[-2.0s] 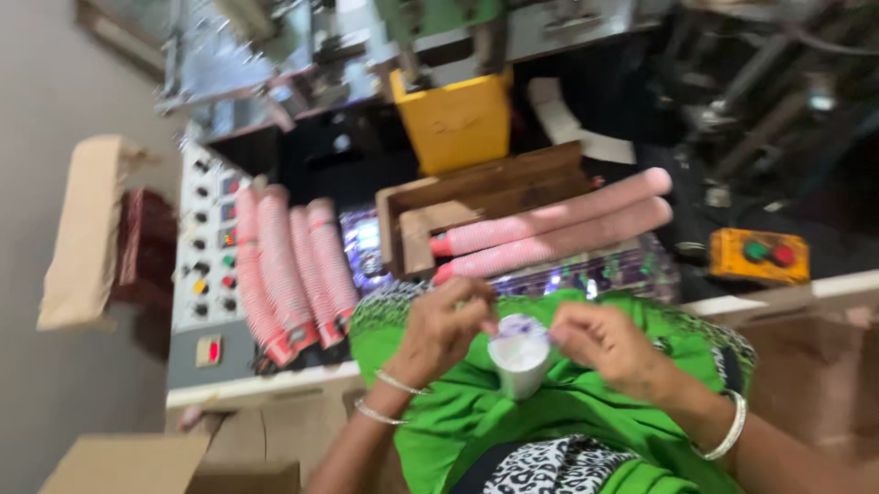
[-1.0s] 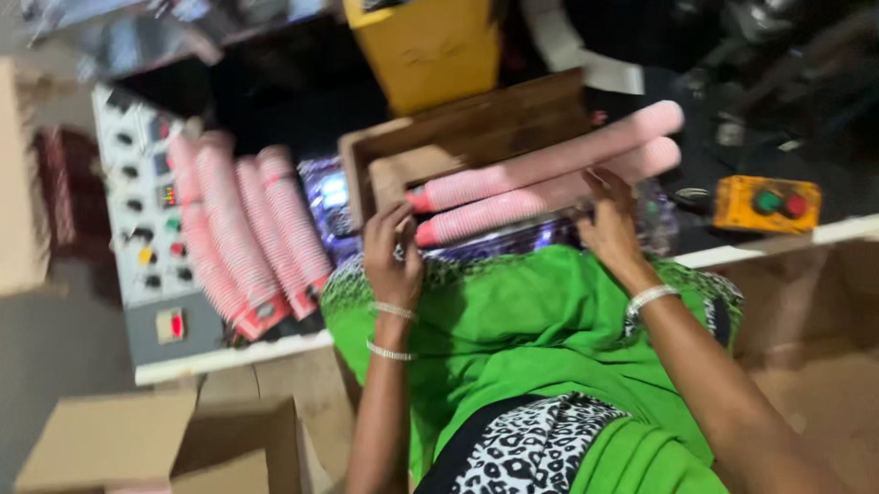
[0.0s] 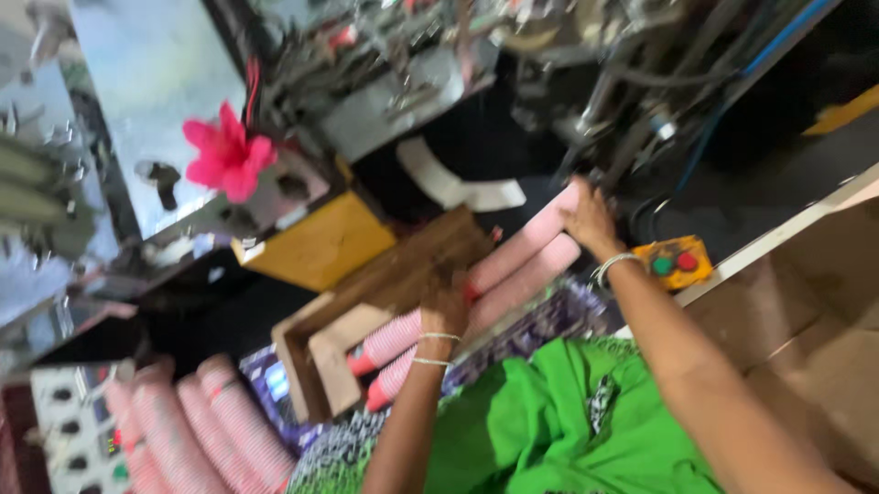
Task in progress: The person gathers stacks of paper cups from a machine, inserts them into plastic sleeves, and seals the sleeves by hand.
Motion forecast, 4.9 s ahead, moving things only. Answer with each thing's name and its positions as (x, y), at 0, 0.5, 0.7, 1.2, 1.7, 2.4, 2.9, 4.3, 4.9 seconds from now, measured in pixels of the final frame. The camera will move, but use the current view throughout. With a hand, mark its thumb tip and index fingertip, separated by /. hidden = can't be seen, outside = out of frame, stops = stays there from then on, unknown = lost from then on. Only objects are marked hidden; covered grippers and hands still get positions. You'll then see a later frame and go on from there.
red striped paper cup stack: (525, 242) (503, 247) (451, 244) (399, 275) (384, 283) stops
red striped paper cup stack: (391, 340) (427, 316) stops
clear purple-printed plastic sleeve: hidden hidden hidden hidden hidden hidden (528, 346) (505, 380) (468, 356)
left hand: (465, 295)/(462, 269) (434, 295)/(425, 254) (397, 295)/(364, 264) (434, 319)/(429, 298) (436, 275)/(442, 244) (431, 356)/(427, 351) (522, 363)/(510, 338) (509, 398)/(494, 379) (432, 354)/(425, 356)
right hand: (561, 212)/(577, 175) (583, 213)/(595, 199) (537, 223)/(542, 209) (496, 271)/(501, 237) (477, 251)/(472, 244) (574, 311)/(574, 305) (545, 366)/(546, 360) (521, 378)/(518, 368) (497, 419)/(494, 418)

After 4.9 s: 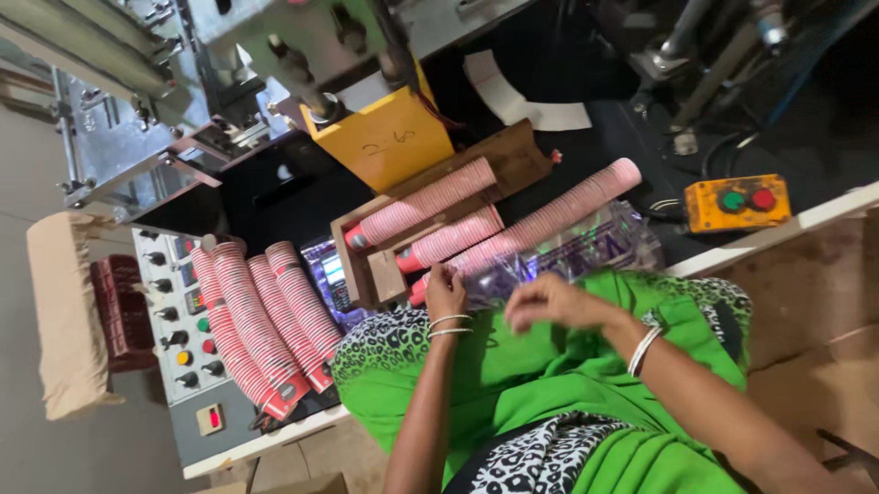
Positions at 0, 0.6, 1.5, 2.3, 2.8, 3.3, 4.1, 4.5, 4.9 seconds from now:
red striped paper cup stack: (420, 204) (451, 211) (565, 357) (577, 337) (567, 339) (548, 309) (555, 344) (646, 395) (580, 220)
clear purple-printed plastic sleeve: (494, 279) (428, 265) (474, 274) (554, 221) (559, 327) (548, 309) (554, 347) (647, 403) (588, 224)
left hand: (459, 272)/(453, 274) (403, 233)/(398, 238) (490, 234)/(482, 226) (559, 308)/(554, 304) (568, 372)/(561, 370) (630, 369)/(613, 357) (487, 299)/(495, 286) (558, 385)/(570, 364) (607, 350)/(597, 354)
right hand: (516, 324)/(513, 324) (502, 204)/(497, 174) (558, 307)/(522, 283) (587, 293)/(574, 292) (631, 400)/(622, 380) (629, 366)/(611, 357) (650, 351)/(621, 354) (707, 353)/(671, 365) (735, 323)/(720, 309)

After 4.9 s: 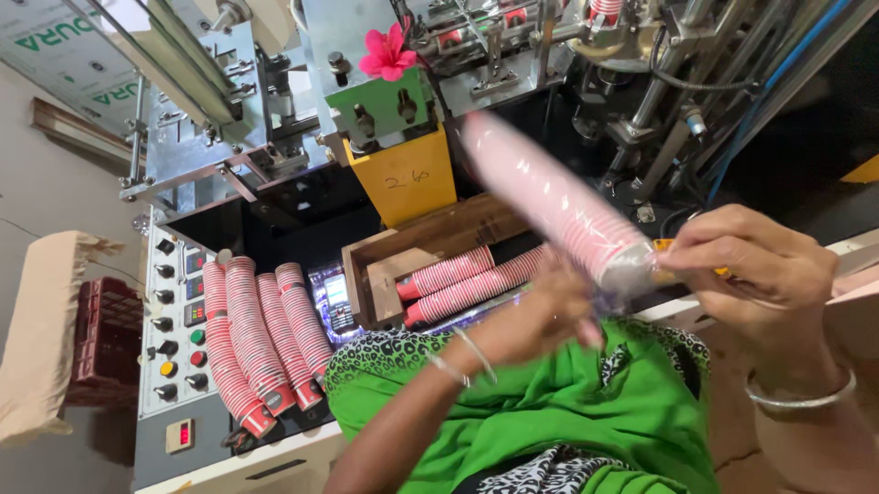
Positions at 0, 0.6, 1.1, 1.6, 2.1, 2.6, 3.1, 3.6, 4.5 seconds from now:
red striped paper cup stack: (552, 199) (543, 350) (543, 366) (523, 351) (524, 372) (501, 337) outside hidden hidden
red striped paper cup stack: (446, 273) (446, 273) (446, 273) (446, 273) (446, 273) (446, 273) (437, 273) (454, 251) (410, 245)
long red striped paper cup stack: (501, 279) (501, 279) (501, 279) (501, 279) (501, 279) (501, 279) (501, 279) (501, 279) (524, 254)
clear purple-printed plastic sleeve: (559, 206) (543, 346) (543, 364) (523, 351) (523, 369) (502, 334) outside hidden hidden
left hand: (582, 334)/(573, 340) (550, 367)/(563, 317) (536, 326)/(538, 321) (520, 312)/(496, 306) (529, 327)/(521, 304) (466, 369)/(466, 336) outside (433, 304)/(424, 290) (449, 289)/(449, 268)
right hand: (669, 277)/(655, 260) (580, 344)/(582, 336) (560, 299)/(555, 288) (510, 371)/(512, 302) (548, 326)/(551, 330) (552, 282)/(550, 297) (486, 259)/(492, 234) (497, 238)/(502, 219) (584, 227)/(613, 201)

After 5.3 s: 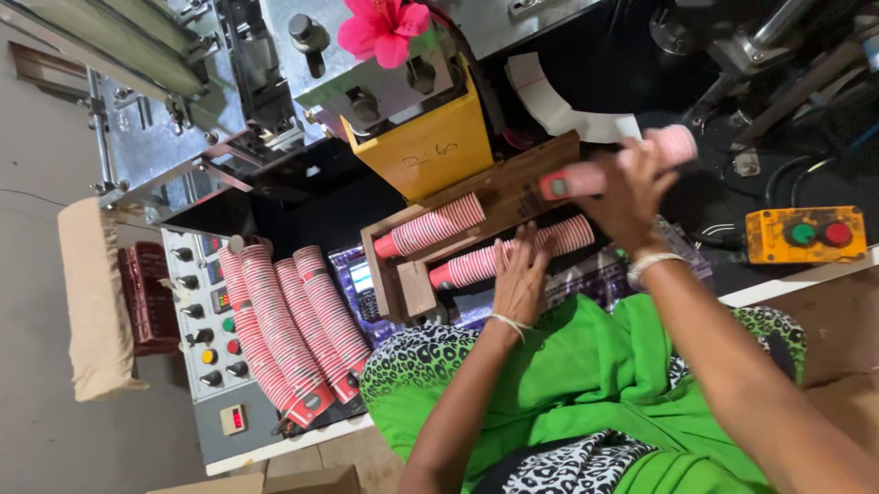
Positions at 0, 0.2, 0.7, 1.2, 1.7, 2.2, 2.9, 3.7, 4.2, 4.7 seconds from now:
red striped paper cup stack: (430, 226) (430, 226) (451, 210) (445, 211) (448, 215) (452, 216) (449, 233) stops
short red striped paper cup stack: (618, 163) (526, 183) hidden hidden hidden hidden hidden hidden hidden hidden
clear purple-printed plastic sleeve: hidden hidden hidden hidden hidden hidden hidden hidden (597, 329) (575, 337)
left hand: (537, 276)/(554, 233) (500, 269)/(500, 237) (490, 222)/(494, 194) (496, 214)/(524, 174) (503, 210)/(528, 176) (501, 213)/(528, 176) (512, 304)/(501, 270) (532, 335)/(558, 309) (590, 326)/(585, 318) (575, 344)/(565, 334)
right hand: (574, 199)/(598, 153) (500, 216)/(508, 175) (557, 199)/(570, 159) (552, 189)/(545, 150) (537, 192)/(526, 155) (543, 200)/(538, 166) (604, 237)/(646, 204) (631, 288)/(634, 278) (603, 339)/(616, 324) (582, 345)/(600, 351)

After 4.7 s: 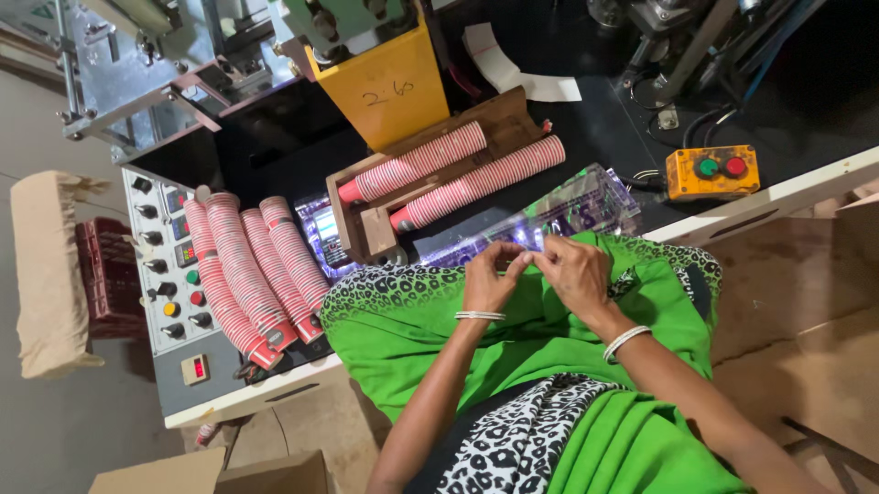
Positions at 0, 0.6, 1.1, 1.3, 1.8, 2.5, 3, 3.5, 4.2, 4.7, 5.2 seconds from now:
red striped paper cup stack: (412, 163) (412, 163) (412, 163) (412, 163) (412, 163) (518, 279) (510, 301) (531, 311) (502, 311) (433, 220) (468, 294)
clear purple-printed plastic sleeve: (529, 250) (517, 258) (510, 251) (513, 231) (433, 245) (477, 243) (458, 257) (512, 152) (506, 298) (460, 215) (482, 273)
left hand: (529, 255)/(521, 251) (503, 245)/(505, 242) (504, 243)/(499, 239) (485, 245)/(482, 248) (385, 190)/(378, 197) (488, 217)/(478, 212) (463, 219)/(470, 214) (569, 255)/(569, 243) (517, 379)/(519, 376) (564, 309)/(561, 291) (399, 218)/(405, 220)
right hand: (536, 256)/(552, 260) (520, 258)/(527, 259) (526, 240)/(519, 226) (561, 204)/(563, 205) (505, 177)/(504, 146) (526, 234)/(509, 216) (511, 238)/(480, 241) (543, 229)/(540, 223) (584, 369)/(585, 374) (551, 291)/(535, 255) (551, 246)/(544, 229)

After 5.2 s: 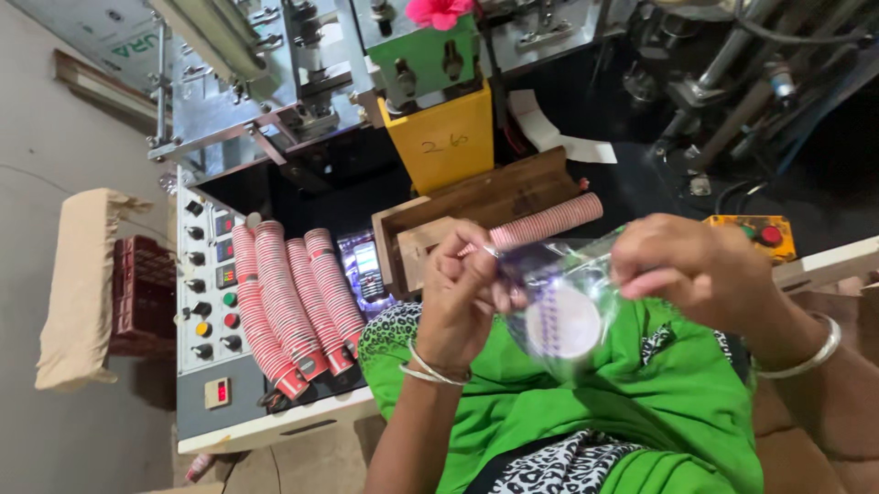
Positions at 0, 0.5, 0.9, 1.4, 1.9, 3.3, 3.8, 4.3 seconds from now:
red striped paper cup stack: (562, 322) (675, 343) (690, 376) (613, 140) (564, 309) (507, 389) (464, 357) outside
clear purple-printed plastic sleeve: (559, 309) (667, 336) (672, 361) (615, 138) (567, 298) (513, 381) (474, 344) outside
left hand: (486, 252)/(488, 255) (588, 352)/(584, 346) (618, 377)/(648, 323) (646, 287)/(633, 270) (557, 242)/(561, 288) (525, 339)/(512, 319) (474, 394)/(432, 338) outside
right hand: (625, 290)/(620, 273) (699, 328)/(665, 287) (719, 323)/(690, 310) (742, 218)/(744, 221) (672, 244)/(639, 236) (533, 325)/(530, 301) (502, 255)/(502, 272) (545, 264)/(549, 262)

